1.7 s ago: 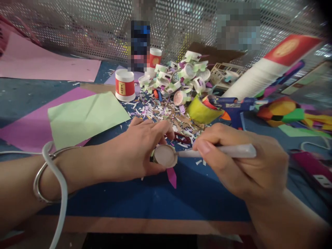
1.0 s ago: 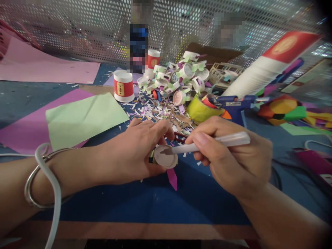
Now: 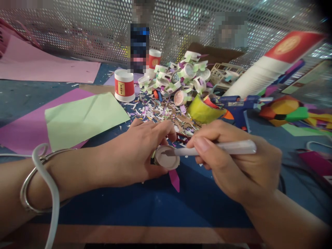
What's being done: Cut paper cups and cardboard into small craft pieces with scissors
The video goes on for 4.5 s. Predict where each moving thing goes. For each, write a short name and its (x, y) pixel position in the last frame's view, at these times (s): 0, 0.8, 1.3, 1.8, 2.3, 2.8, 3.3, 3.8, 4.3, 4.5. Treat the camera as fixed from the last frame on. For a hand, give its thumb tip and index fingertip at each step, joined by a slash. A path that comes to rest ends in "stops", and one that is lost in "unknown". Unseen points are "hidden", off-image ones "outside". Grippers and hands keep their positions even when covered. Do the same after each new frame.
white marker pen: (210, 149) (218, 153) (220, 146) (220, 144) (216, 144) (211, 147) (222, 152) (214, 146) (219, 150) (224, 152)
right hand: (197, 139)/(193, 153) (204, 140)/(199, 158) (206, 132)/(202, 150) (208, 131)/(206, 151) (202, 133)/(198, 147) (199, 135)/(193, 149) (206, 139)/(202, 157) (202, 135)/(197, 150) (205, 137)/(204, 155) (207, 140)/(203, 156)

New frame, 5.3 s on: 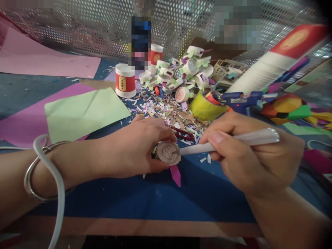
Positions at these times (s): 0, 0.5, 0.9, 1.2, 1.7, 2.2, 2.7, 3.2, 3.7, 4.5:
left hand: (171, 163)/(176, 148) (167, 164)/(173, 152) (167, 163)/(173, 151) (168, 164)/(173, 151) (167, 162)/(173, 152) (168, 162)/(178, 139) (169, 162)/(175, 141) stops
right hand: (209, 130)/(206, 147) (206, 132)/(200, 147) (206, 136)/(201, 153) (210, 137)/(209, 156) (206, 132)/(201, 149) (209, 134)/(203, 150) (210, 129)/(206, 145) (207, 136)/(200, 152) (210, 129)/(205, 145) (209, 135)/(202, 150)

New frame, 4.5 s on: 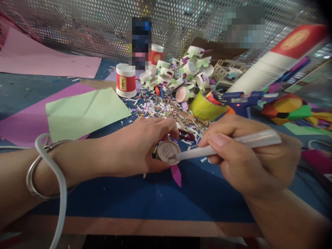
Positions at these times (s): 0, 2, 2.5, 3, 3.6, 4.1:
white marker pen: (226, 147) hidden (226, 146) (217, 146) (219, 151) (218, 146)

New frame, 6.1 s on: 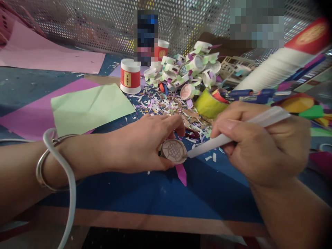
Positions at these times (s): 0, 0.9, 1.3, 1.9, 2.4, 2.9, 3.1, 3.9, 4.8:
white marker pen: (236, 134) (243, 135) (241, 145) (237, 147) (238, 145) (230, 143) (228, 141) (227, 139) (229, 137)
right hand: (223, 121)/(218, 140) (227, 121)/(222, 142) (220, 133)/(220, 154) (216, 134)/(217, 156) (217, 132)/(210, 150) (210, 131)/(202, 145) (210, 128)/(201, 143) (208, 129)/(203, 141) (212, 130)/(206, 137)

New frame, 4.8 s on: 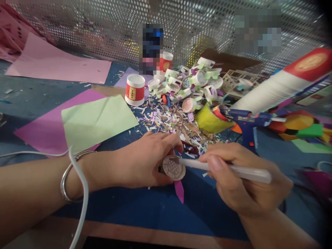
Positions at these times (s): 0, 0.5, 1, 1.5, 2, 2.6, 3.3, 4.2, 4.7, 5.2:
white marker pen: (222, 168) (221, 167) (216, 168) (216, 168) (227, 169) (221, 164) (219, 163) (225, 168) (228, 171) (229, 172)
left hand: (174, 178)/(182, 155) (175, 179)/(182, 154) (174, 182)/(181, 155) (176, 185)/(180, 155) (174, 182)/(180, 153) stops
right hand: (208, 158)/(202, 164) (208, 158)/(203, 163) (206, 160)/(204, 166) (213, 159)/(205, 167) (218, 157)/(212, 163) (210, 154)/(207, 162) (209, 154)/(206, 160) (216, 156)/(210, 163) (218, 159)/(213, 168) (218, 160)/(212, 170)

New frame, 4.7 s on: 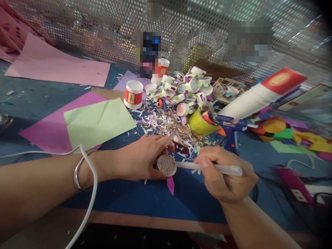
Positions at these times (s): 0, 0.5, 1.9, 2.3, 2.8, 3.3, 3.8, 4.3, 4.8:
white marker pen: (207, 167) (208, 168) (202, 143) (200, 142) (198, 141) (193, 141) (192, 139) (191, 138) (190, 141)
small paper cup craft with purple tail: (166, 165) (166, 165) (176, 146) (174, 146) (174, 145) (170, 147) (171, 146) (168, 145) (164, 142)
left hand: (168, 176)/(172, 154) (168, 177)/(172, 154) (169, 154)/(180, 137) (169, 153)/(179, 136) (175, 150)/(172, 116) (176, 143)/(171, 132) (180, 150)/(173, 141) (180, 149)/(170, 140) (173, 148)/(167, 134)
right hand: (201, 158)/(197, 165) (201, 159)/(196, 167) (189, 142)/(186, 134) (186, 142)/(184, 135) (185, 144)/(184, 135) (181, 144)/(179, 137) (182, 144)/(180, 135) (180, 144)/(178, 135) (178, 144)/(177, 136)

